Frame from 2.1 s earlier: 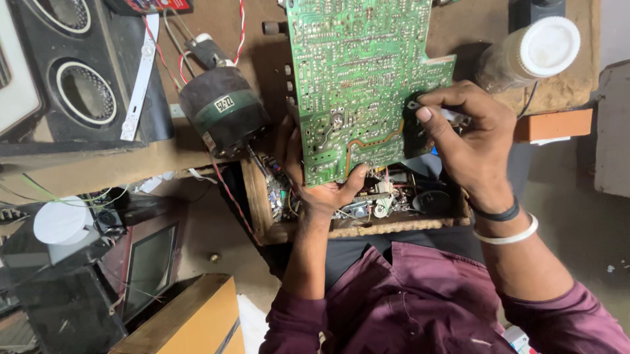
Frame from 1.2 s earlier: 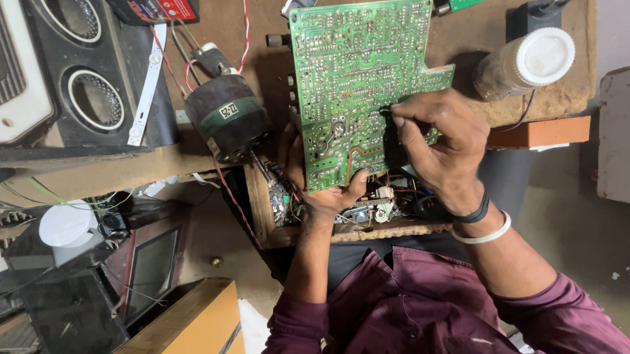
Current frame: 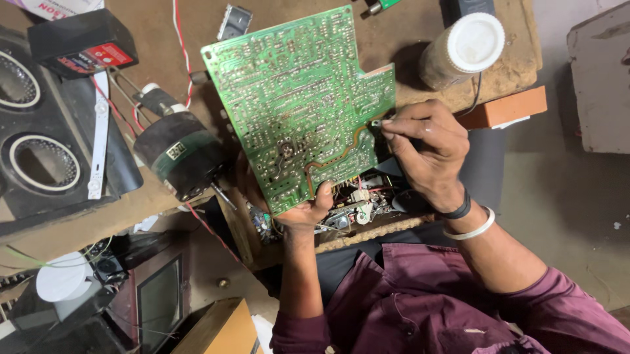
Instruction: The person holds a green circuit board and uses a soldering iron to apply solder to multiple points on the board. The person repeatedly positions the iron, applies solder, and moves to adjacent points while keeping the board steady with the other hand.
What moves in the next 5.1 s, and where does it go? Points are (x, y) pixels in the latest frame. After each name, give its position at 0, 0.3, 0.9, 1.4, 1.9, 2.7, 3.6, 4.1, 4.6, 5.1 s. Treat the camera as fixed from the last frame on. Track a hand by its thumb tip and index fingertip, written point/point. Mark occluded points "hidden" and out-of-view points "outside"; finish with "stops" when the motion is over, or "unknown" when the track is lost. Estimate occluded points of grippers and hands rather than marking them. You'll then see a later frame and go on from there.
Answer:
large green circuit board: (297, 110) (289, 110) (291, 109) (299, 93) (295, 94) (287, 90) (298, 93) (298, 93) (304, 77) (306, 96)
small red and silver hand tool: (384, 125) (389, 115) (410, 108) (397, 111) (395, 117) (395, 116) (396, 113) (398, 112) (396, 109) (401, 118)
black cylindrical motor with green band: (180, 155) (180, 155) (180, 155) (180, 155) (180, 155) (166, 163) (173, 161) (173, 161) (173, 161) (169, 149)
left hand: (331, 183)/(261, 155) (325, 185)/(252, 167) (329, 188)/(251, 174) (306, 193)/(244, 201) (341, 163)/(335, 160) (266, 155)/(274, 148) (351, 171)/(333, 159) (347, 63)/(300, 20) (345, 77)/(261, 16) (343, 101)/(274, 28)
right hand: (388, 129)/(389, 122) (391, 121)/(395, 112) (404, 105)/(412, 94) (395, 117)/(391, 101) (394, 121)/(387, 103) (396, 119)/(390, 105) (398, 115)/(393, 98) (400, 116)/(395, 102) (395, 114)/(395, 103) (403, 119)/(403, 115)

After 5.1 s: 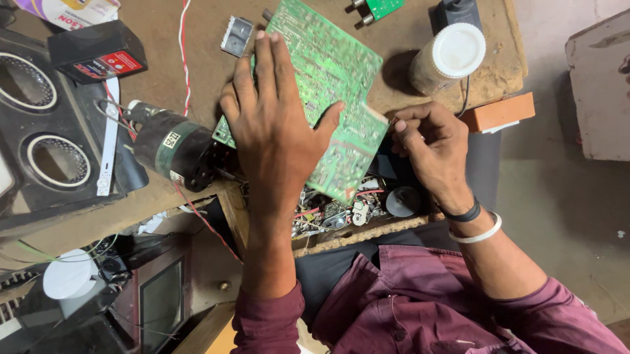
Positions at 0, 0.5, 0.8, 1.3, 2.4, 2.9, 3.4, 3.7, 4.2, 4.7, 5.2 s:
small red and silver hand tool: (398, 122) (404, 138) (409, 141) (409, 144) (411, 141) (417, 122) (409, 137) (404, 137) (401, 141) (404, 153) (410, 148)
left hand: (339, 105)/(272, 37) (343, 110)/(282, 46) (339, 108)/(275, 44) (336, 108)/(276, 46) stops
right hand: (400, 123)/(399, 120) (391, 132)/(392, 128) (392, 133)/(392, 128) (394, 132)/(395, 128) (397, 128)/(401, 127) (418, 121)/(423, 108) (398, 130)/(403, 126) (394, 131)/(396, 126) (391, 137)/(392, 134) (389, 146)/(391, 139) (393, 140)/(397, 137)

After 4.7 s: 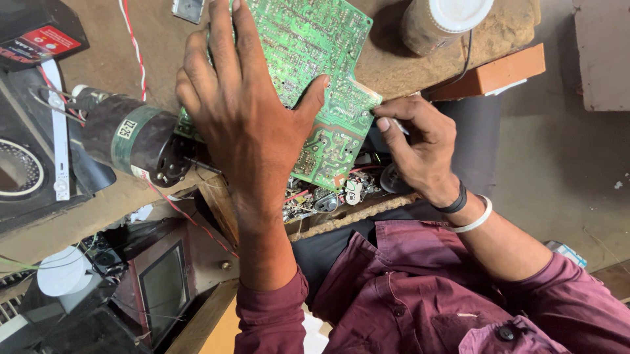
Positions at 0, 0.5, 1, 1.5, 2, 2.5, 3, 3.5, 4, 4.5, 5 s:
large green circuit board: (281, 71) (281, 72) (281, 74) (280, 76) (279, 73) (277, 75) (285, 82) stops
small red and silver hand tool: (399, 125) (405, 118) (408, 110) (414, 104) (418, 98) (410, 92) (392, 88) (391, 88) (390, 89) (392, 85) (394, 81)
left hand: (322, 78)/(236, 4) (323, 78)/(236, 4) (321, 79)/(233, 1) (319, 81)/(235, 3) (320, 75)/(233, 1) (319, 75)/(235, 1) (327, 89)/(240, 20) (377, 166)/(320, 113) (449, 202)/(404, 134) (436, 96)/(441, 9) outside
right hand: (380, 118)/(383, 110) (385, 110)/(390, 107) (388, 103)/(392, 98) (388, 98)/(390, 93) (397, 95)/(398, 88) (388, 89)/(392, 80) (368, 87)/(371, 76) (369, 87)/(375, 78) (368, 89)/(375, 80) (372, 89)/(376, 82) (371, 84)/(373, 75)

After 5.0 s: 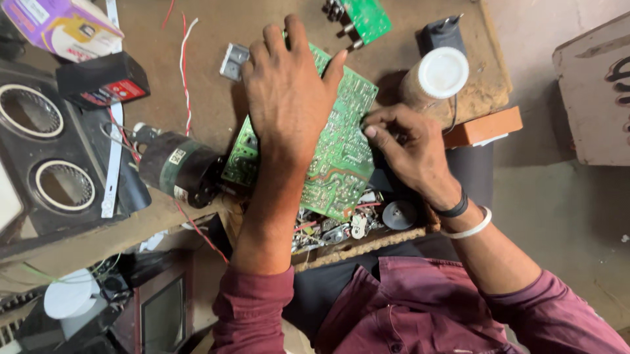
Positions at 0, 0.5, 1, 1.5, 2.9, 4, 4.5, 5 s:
small red and silver hand tool: (388, 129) (387, 133) (385, 130) (387, 138) (386, 141) stops
left hand: (340, 55)/(286, 20) (340, 50)/(288, 28) (341, 48)/(291, 41) (344, 49)/(292, 27) (343, 50)/(290, 25) (343, 53)/(292, 30) (341, 50)/(289, 26) (341, 49)/(290, 36)
right hand: (370, 131)/(371, 123) (368, 130)/(369, 125) (369, 129)/(372, 125) (370, 136)/(373, 126) (370, 136)/(371, 129) (368, 144)/(370, 133) stops

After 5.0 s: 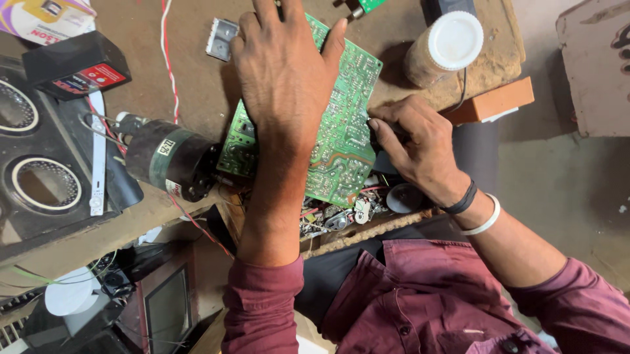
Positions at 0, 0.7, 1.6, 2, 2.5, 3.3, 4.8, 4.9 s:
small red and silver hand tool: (390, 126) (391, 120) (385, 129) (406, 111) (390, 119) (394, 109) stops
right hand: (374, 125)/(376, 114) (375, 118)/(380, 111) (401, 116)/(383, 133) (391, 107)/(391, 97) (374, 115)/(379, 107) (376, 111)/(383, 114) (374, 111)/(381, 112) (372, 108)/(378, 108)

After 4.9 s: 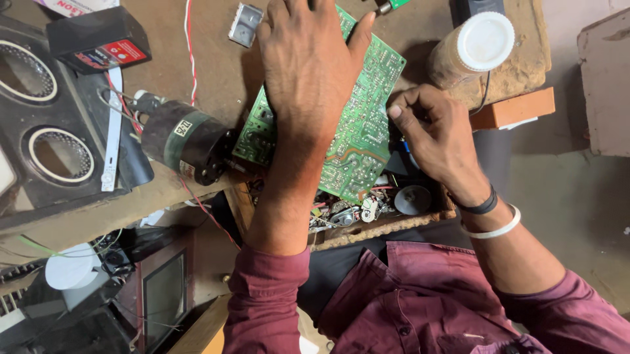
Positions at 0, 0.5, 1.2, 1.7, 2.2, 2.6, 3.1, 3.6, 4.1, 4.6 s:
left hand: (370, 10)/outside (368, 12)/(313, 3) (366, 14)/(318, 5) (366, 15)/(319, 8) (368, 10)/outside (369, 12)/(314, 1) (370, 16)/outside (368, 15)/outside (370, 17)/outside (371, 9)/outside

